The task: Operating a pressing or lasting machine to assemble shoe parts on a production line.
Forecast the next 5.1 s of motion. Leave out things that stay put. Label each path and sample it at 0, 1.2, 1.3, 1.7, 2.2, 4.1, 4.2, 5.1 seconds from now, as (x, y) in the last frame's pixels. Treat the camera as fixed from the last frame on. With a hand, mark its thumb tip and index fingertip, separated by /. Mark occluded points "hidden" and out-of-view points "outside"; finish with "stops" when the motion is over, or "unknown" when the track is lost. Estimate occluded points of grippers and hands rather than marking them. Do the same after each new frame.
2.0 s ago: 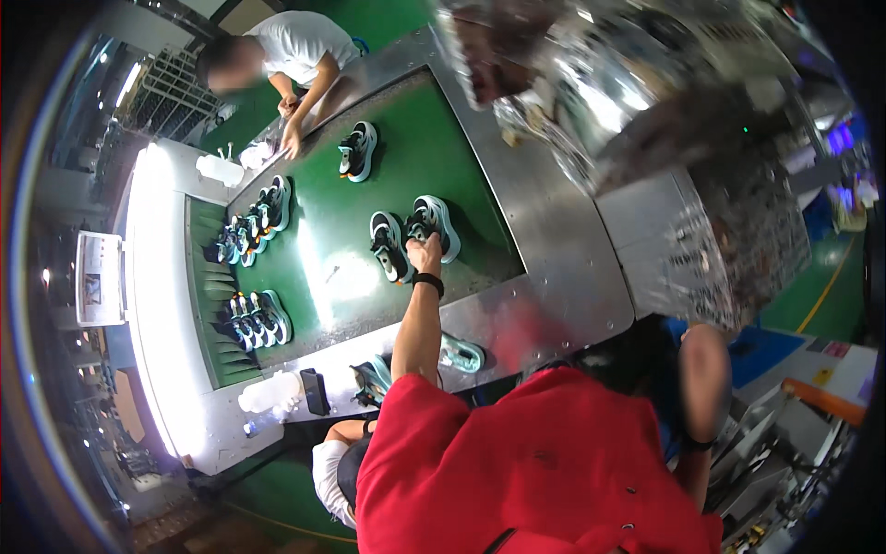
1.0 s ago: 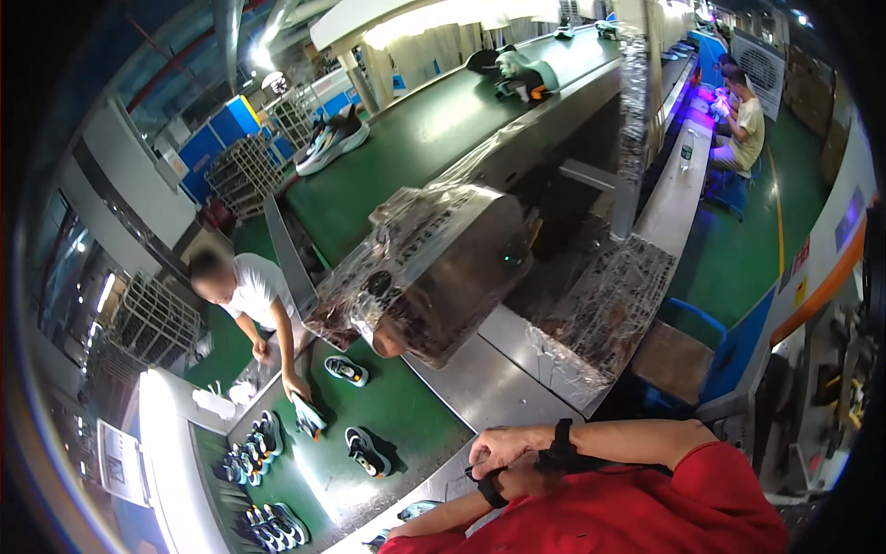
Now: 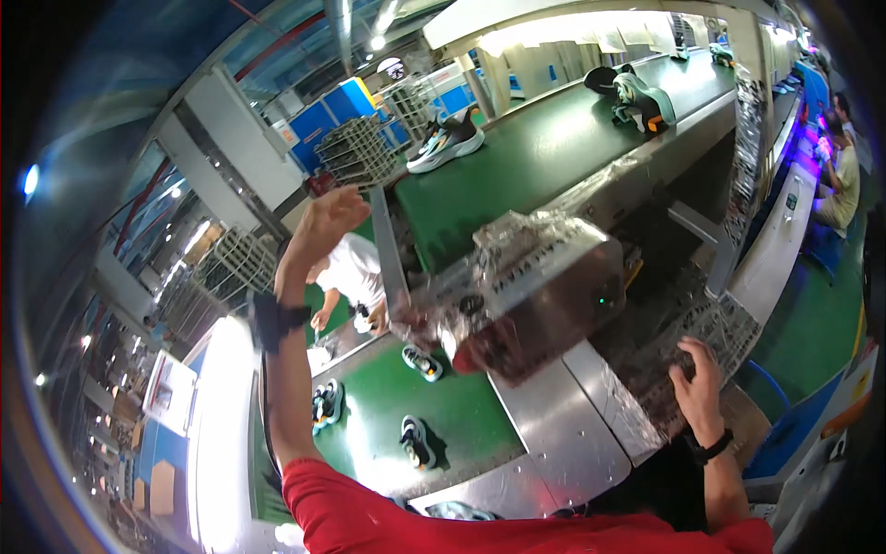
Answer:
black and teal sneaker: hidden hidden hidden hidden hidden (552, 493) (509, 472) (448, 430)
black and teal sneaker: (446, 141) (791, 407) (806, 488) hidden hidden hidden hidden hidden
left hand: (364, 210)/(356, 190) (750, 374)/(816, 357) (778, 454)/(830, 447) unknown
right hand: (679, 368)/(684, 347) (769, 445)/(842, 374) (768, 497)/(831, 429) unknown

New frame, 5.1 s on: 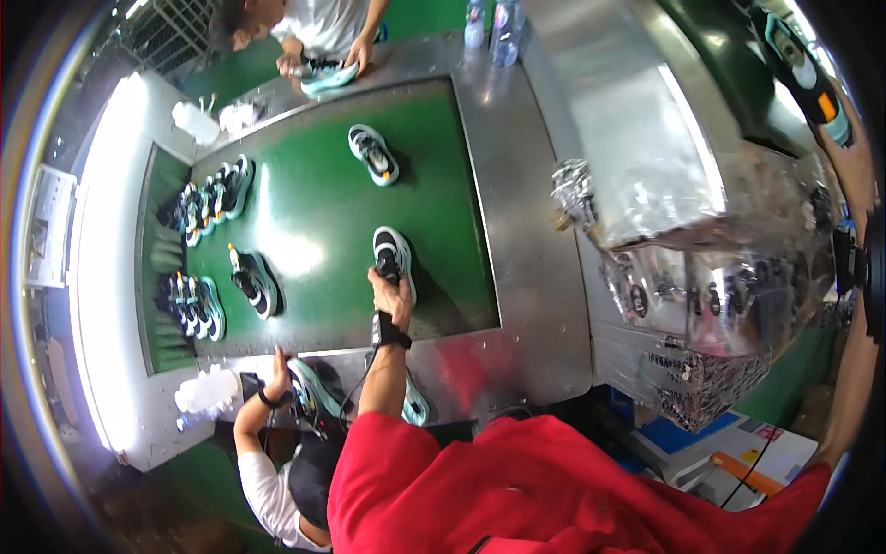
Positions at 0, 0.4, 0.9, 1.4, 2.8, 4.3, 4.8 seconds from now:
black and teal sneaker: (393, 260) (393, 152) hidden hidden hidden (388, 151) (388, 151)
black and teal sneaker: hidden hidden (724, 513) outside outside hidden hidden
black and teal sneaker: hidden hidden hidden outside (693, 553) (372, 276) (378, 266)
left hand: (405, 275)/(374, 267) (397, 170)/(368, 153) (703, 509)/(714, 488) outside (671, 529)/(682, 510) (392, 299)/(359, 293) (395, 293)/(368, 284)

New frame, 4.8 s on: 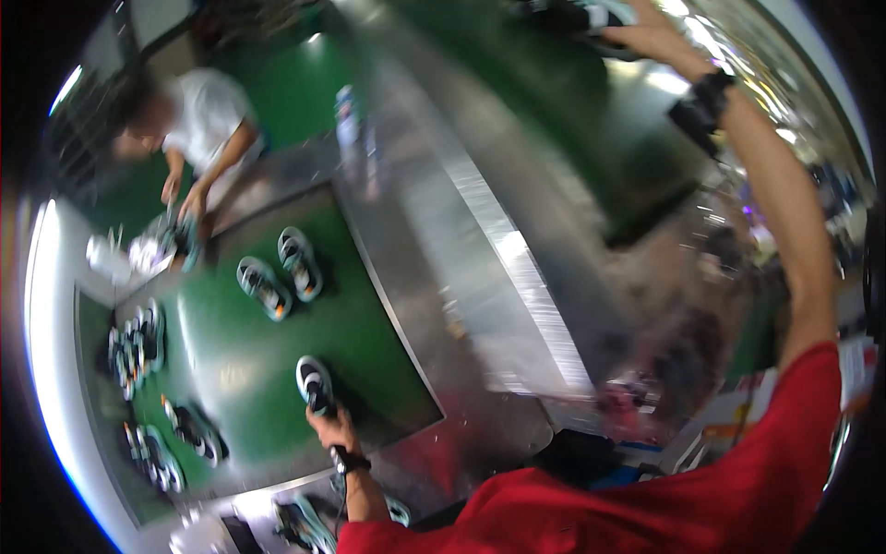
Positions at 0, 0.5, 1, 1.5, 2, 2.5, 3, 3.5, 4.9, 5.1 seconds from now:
black and teal sneaker: (316, 385) hidden hidden hidden hidden hidden hidden hidden (209, 430) (209, 430)
black and teal sneaker: (574, 19) (844, 302) (717, 537) outside outside (679, 553) outside outside hidden hidden
black and teal sneaker: hidden hidden hidden outside outside (718, 542) (710, 510) (703, 522) (470, 460) (371, 412)
left hand: (339, 403)/(312, 400) (600, 409)/(593, 381) (714, 537)/(716, 530) outside outside/(685, 545) (701, 536)/(705, 521) (693, 504)/(694, 488) (685, 514)/(685, 498) (468, 461)/(458, 451) (376, 419)/(363, 412)

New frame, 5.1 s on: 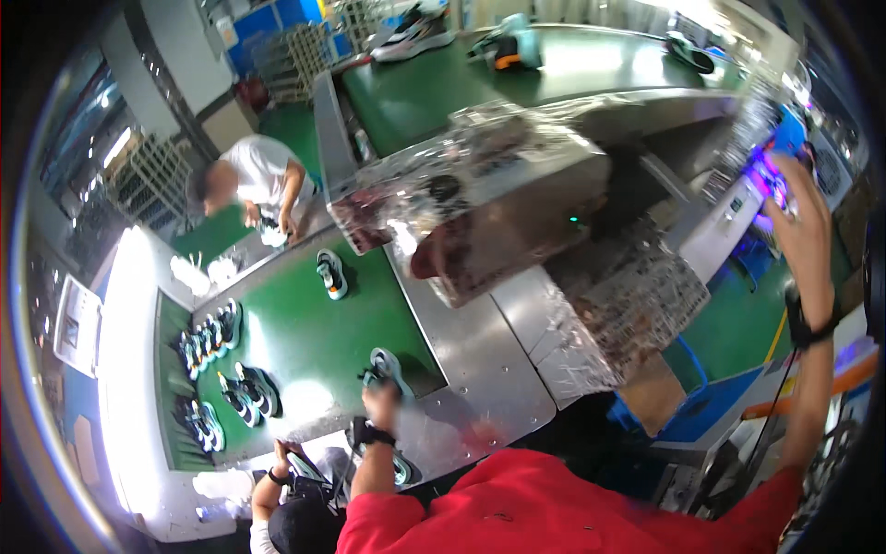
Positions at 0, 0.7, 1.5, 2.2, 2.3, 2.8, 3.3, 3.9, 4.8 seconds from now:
black and teal sneaker: (386, 374) (347, 352) hidden hidden hidden hidden hidden (339, 358) (339, 358)
black and teal sneaker: (509, 44) (534, 30) (776, 457) hidden hidden hidden (747, 547) outside hidden
black and teal sneaker: hidden hidden hidden hidden hidden hidden (752, 493) (606, 493) (332, 256)
left hand: (392, 384)/(384, 379) (373, 366)/(349, 361) (772, 432)/(777, 440) outside/(744, 546) outside/(743, 546) outside/(743, 547) (704, 490)/(715, 458) (561, 479)/(542, 445) (356, 274)/(337, 269)
right hand: (783, 210)/(782, 169) (565, 39)/(562, 20) (719, 524)/(772, 498) unknown

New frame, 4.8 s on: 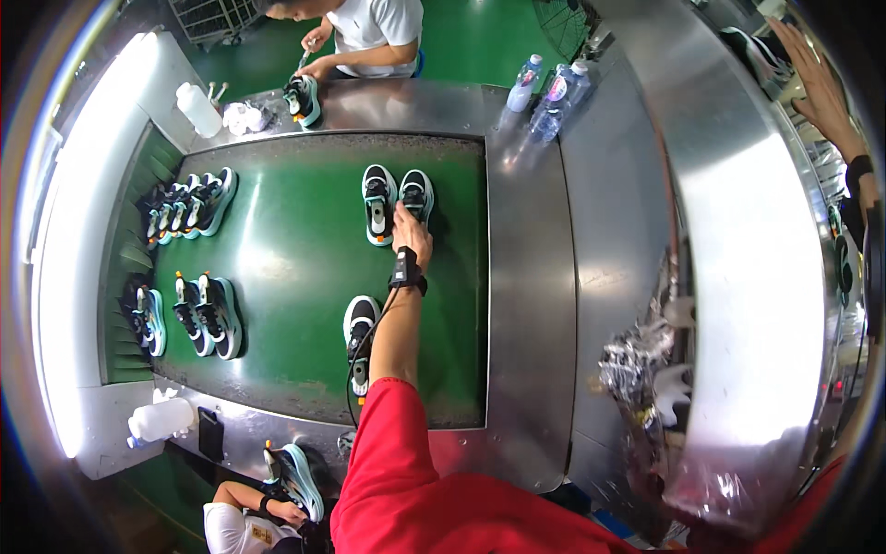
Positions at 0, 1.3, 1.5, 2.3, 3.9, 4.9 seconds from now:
black and teal sneaker: hidden hidden hidden outside (539, 522) (453, 210)
left hand: (423, 225)/(400, 204) outside outside outside (518, 509)/(515, 487) (466, 316)/(449, 290)
right hand: (791, 92)/(771, 27) outside outside outside outside (846, 263)/(847, 274)

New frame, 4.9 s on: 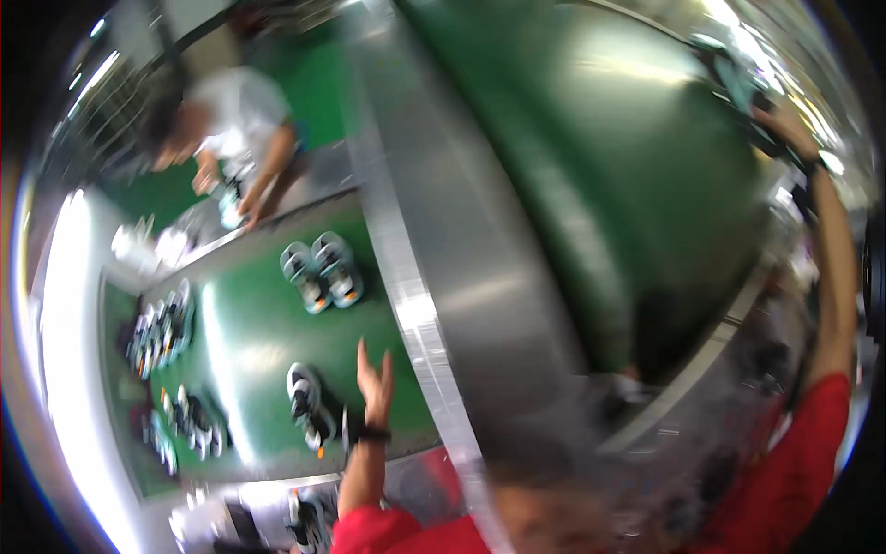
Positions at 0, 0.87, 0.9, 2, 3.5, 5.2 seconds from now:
black and teal sneaker: (741, 90) outside outside hidden outside hidden
black and teal sneaker: hidden hidden hidden outside (686, 546) (490, 513)
left hand: (388, 354)/(365, 338) (744, 538)/(728, 537) (743, 543)/(731, 541) outside outside/(683, 547) (479, 532)/(475, 519)
right hand: (754, 110)/(763, 121) (735, 549)/(769, 541) outside/(764, 548) unknown

